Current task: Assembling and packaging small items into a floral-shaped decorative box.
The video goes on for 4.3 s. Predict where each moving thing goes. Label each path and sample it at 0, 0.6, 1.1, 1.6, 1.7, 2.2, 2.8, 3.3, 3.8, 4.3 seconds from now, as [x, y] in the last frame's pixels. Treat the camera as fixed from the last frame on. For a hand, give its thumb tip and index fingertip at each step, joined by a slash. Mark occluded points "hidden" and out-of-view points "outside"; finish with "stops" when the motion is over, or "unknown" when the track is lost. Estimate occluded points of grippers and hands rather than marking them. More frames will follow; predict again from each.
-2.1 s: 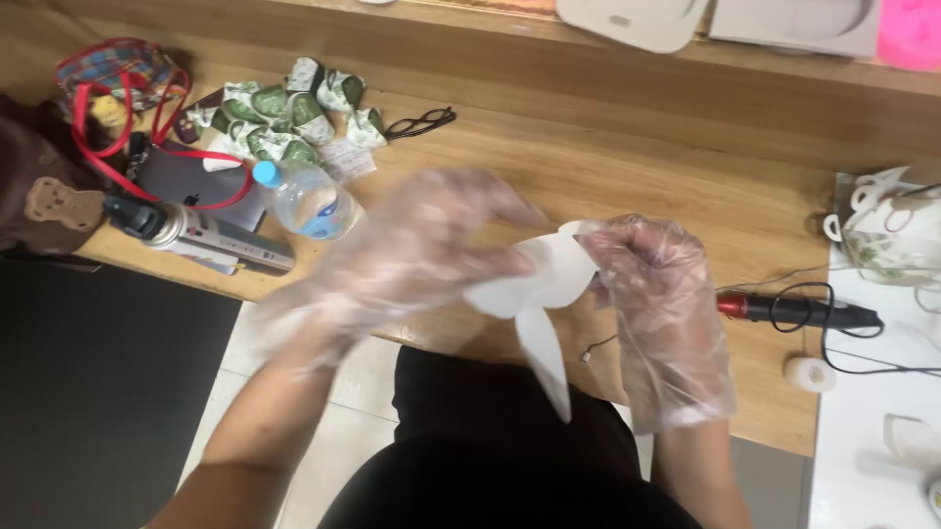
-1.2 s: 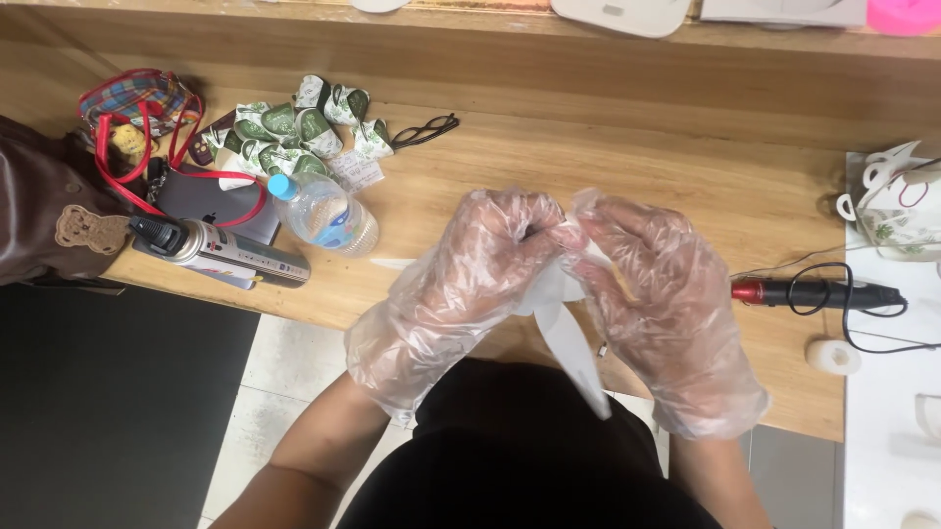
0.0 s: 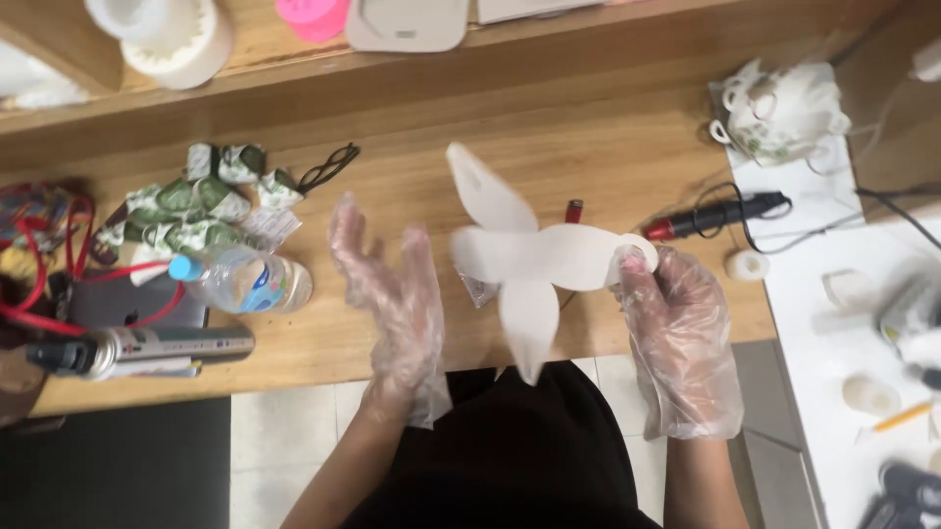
white four-petal paper box: [526, 257] [712, 460] [676, 468] [635, 490] [630, 492] [624, 450] [618, 395] [519, 372] [545, 388] [529, 368]
printed sachet with small white item: [475, 288] [475, 288] [475, 288] [475, 288] [475, 288] [475, 288] [475, 288] [475, 288] [587, 362] [482, 297]
left hand: [442, 302]/[403, 219] [682, 371]/[658, 371] [689, 437]/[714, 445] [690, 438]/[706, 407] [687, 438]/[695, 417] [644, 371]/[645, 385] [571, 328]/[550, 292] [508, 376]/[508, 371] [531, 379]/[527, 369] [607, 336]/[614, 331]
right hand: [627, 259]/[621, 263] [682, 409]/[717, 354] [695, 491]/[707, 456] [681, 460]/[694, 431] [665, 456]/[657, 424] [736, 456]/[738, 432] [683, 458]/[681, 451] [631, 372]/[659, 373] [636, 378]/[645, 375] [672, 348]/[682, 359]

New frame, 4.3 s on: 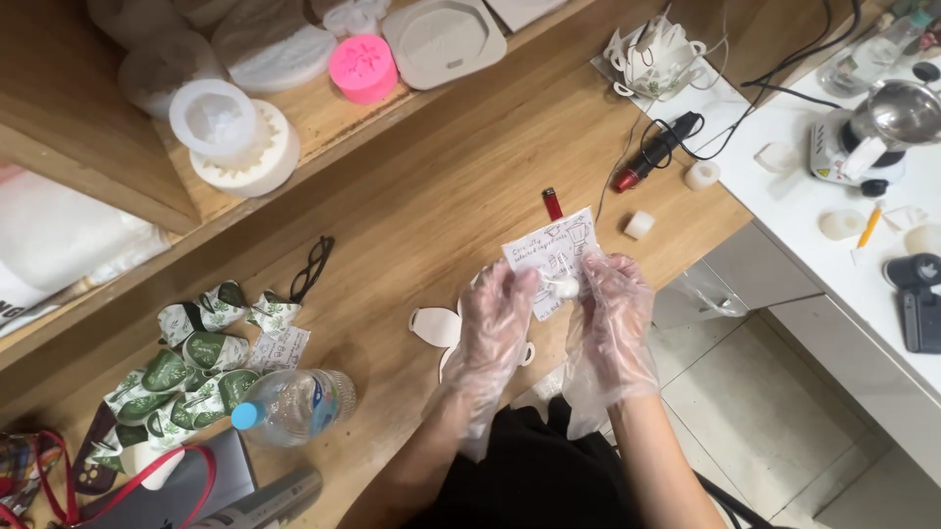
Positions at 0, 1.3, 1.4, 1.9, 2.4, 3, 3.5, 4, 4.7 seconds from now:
printed sachet with small white item: [551, 262] [775, 397] [788, 404] hidden [663, 303] [710, 370] [680, 410] [697, 373] hidden
left hand: [539, 270]/[542, 263] [626, 320]/[634, 294] [634, 331]/[644, 297] [636, 337]/[641, 288] [600, 292]/[600, 260] [590, 291]/[612, 286] [577, 275]/[588, 243] [555, 246]/[558, 227] [588, 315]/[584, 274]
right hand: [593, 259]/[602, 264] [660, 277]/[647, 300] [664, 278]/[648, 304] [680, 269]/[675, 322] [625, 307]/[669, 280] [598, 317]/[622, 270] [584, 342]/[583, 327] [600, 332]/[590, 316] [634, 340]/[613, 304]

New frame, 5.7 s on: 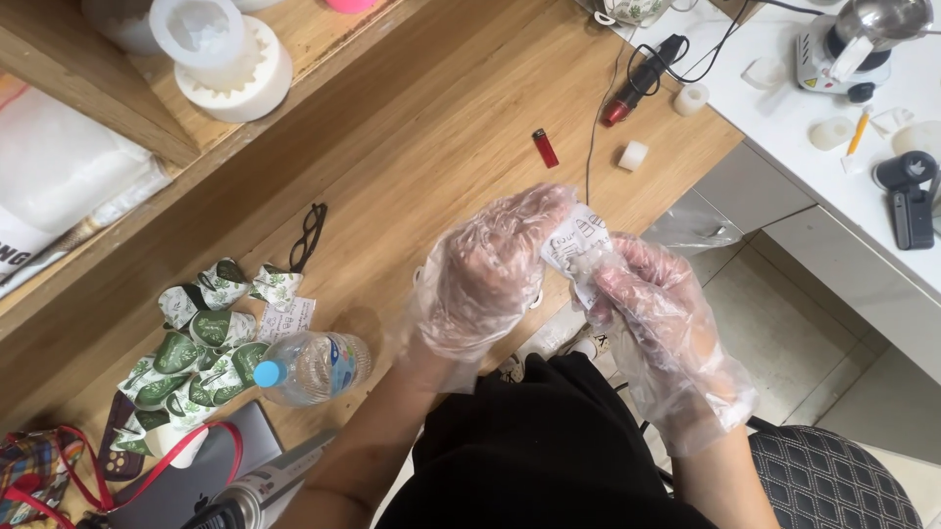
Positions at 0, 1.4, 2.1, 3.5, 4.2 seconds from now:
white four-petal paper box: hidden [473, 263] [484, 264] [497, 265] [508, 267]
printed sachet with small white item: [578, 247] [539, 261] [487, 261] [481, 266] hidden
left hand: [528, 226]/[564, 199] [468, 260]/[459, 254] [460, 269]/[452, 264] [491, 264]/[474, 271] [486, 278]/[486, 265]
right hand: [606, 272]/[586, 263] [538, 263]/[540, 259] [481, 265]/[480, 264] [529, 284]/[531, 284] [513, 280]/[508, 275]

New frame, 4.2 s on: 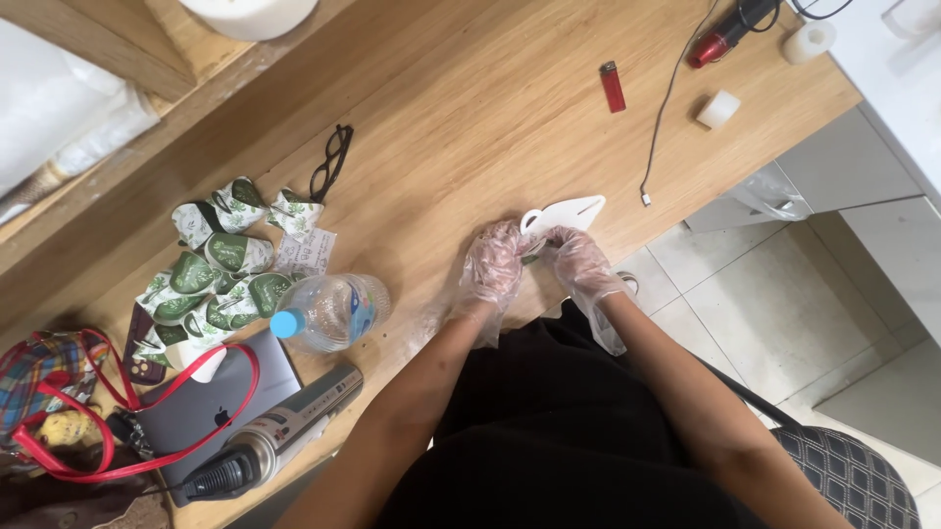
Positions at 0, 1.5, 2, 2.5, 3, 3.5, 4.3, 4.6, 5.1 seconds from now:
white four-petal paper box: [541, 235] [536, 250] [540, 253] [550, 256] [550, 258] [551, 263] [546, 261] [548, 260] [539, 253]
left hand: [514, 242]/[516, 228] [531, 242]/[531, 232] [535, 247]/[540, 238] [543, 249]/[534, 249] [546, 253]/[535, 256] [543, 250]/[527, 254] [535, 243]/[535, 246] [535, 241]/[537, 237] [537, 241]/[547, 226]
right hand: [543, 250]/[538, 243] [546, 248]/[544, 239] [556, 240]/[554, 236] [564, 246]/[570, 238] [569, 249]/[564, 249] [616, 253]/[629, 238] [568, 247]/[565, 221] [565, 250]/[558, 226] [557, 255]/[553, 240]

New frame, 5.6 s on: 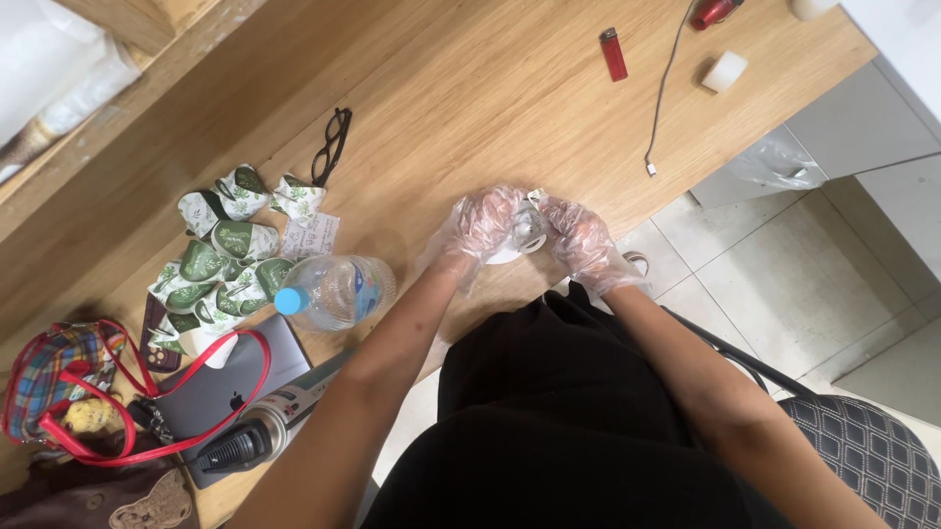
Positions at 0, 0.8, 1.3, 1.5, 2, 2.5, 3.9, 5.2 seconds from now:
white four-petal paper box: [523, 231] [530, 206] [536, 182] [537, 185] [532, 187] [527, 199] [542, 219] [733, 232]
printed sachet with small white item: [526, 228] [527, 211] [530, 204] [536, 205] hidden hidden hidden [741, 221]
left hand: [518, 213]/[523, 200] [498, 198]/[491, 204] [511, 195]/[501, 211] [493, 168]/[485, 154] [502, 169]/[502, 150] [500, 185]/[509, 169] [517, 207]/[520, 157] [716, 232]/[710, 226]
right hand: [544, 221]/[536, 205] [535, 182]/[555, 162] [518, 222]/[510, 201] [529, 206]/[522, 201] [534, 174]/[542, 186] [531, 189]/[544, 197] [538, 204]/[538, 204] [747, 287]/[744, 250]

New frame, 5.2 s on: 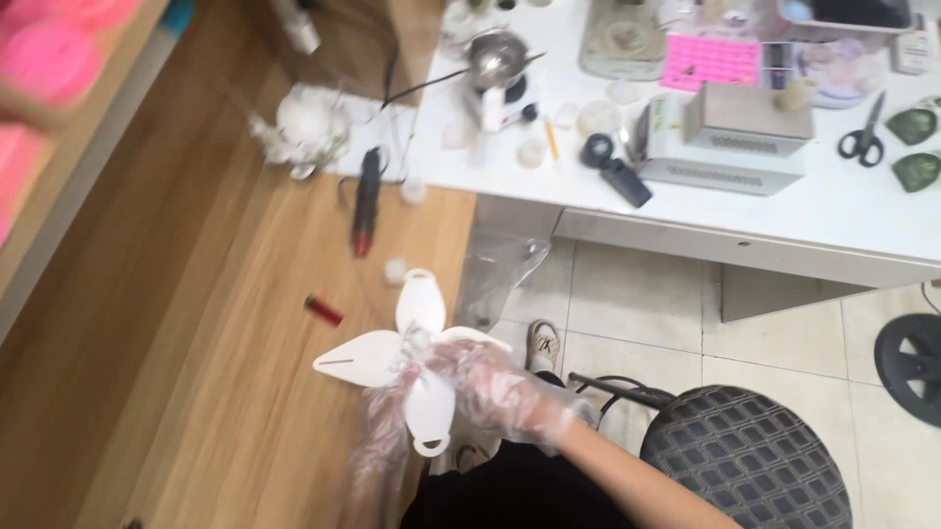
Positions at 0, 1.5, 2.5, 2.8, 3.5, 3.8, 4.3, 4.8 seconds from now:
white four-petal paper box: [421, 360] [578, 125] [595, 137] [604, 131] [605, 133] [601, 135] [574, 165] [514, 202]
printed sachet with small white item: [418, 350] [570, 116] [586, 127] [596, 121] [598, 124] [593, 126] [567, 155] [508, 191]
small round white mold with gold center: [795, 97] [724, 119] [718, 113] [719, 111] [721, 111] [725, 110] [783, 124] [793, 165]
left hand: [416, 367]/[417, 361] [576, 128]/[566, 123] [592, 134]/[575, 131] [601, 127]/[584, 122] [599, 129]/[584, 130] [595, 132]/[580, 131] [558, 167]/[547, 165] [501, 191]/[495, 189]
right hand: [454, 385]/[430, 367] [693, 122]/[744, 121] [699, 126]/[726, 110] [698, 122]/[727, 107] [701, 126]/[736, 102] [705, 123]/[739, 102] [759, 130]/[796, 116] [774, 169]/[806, 163]

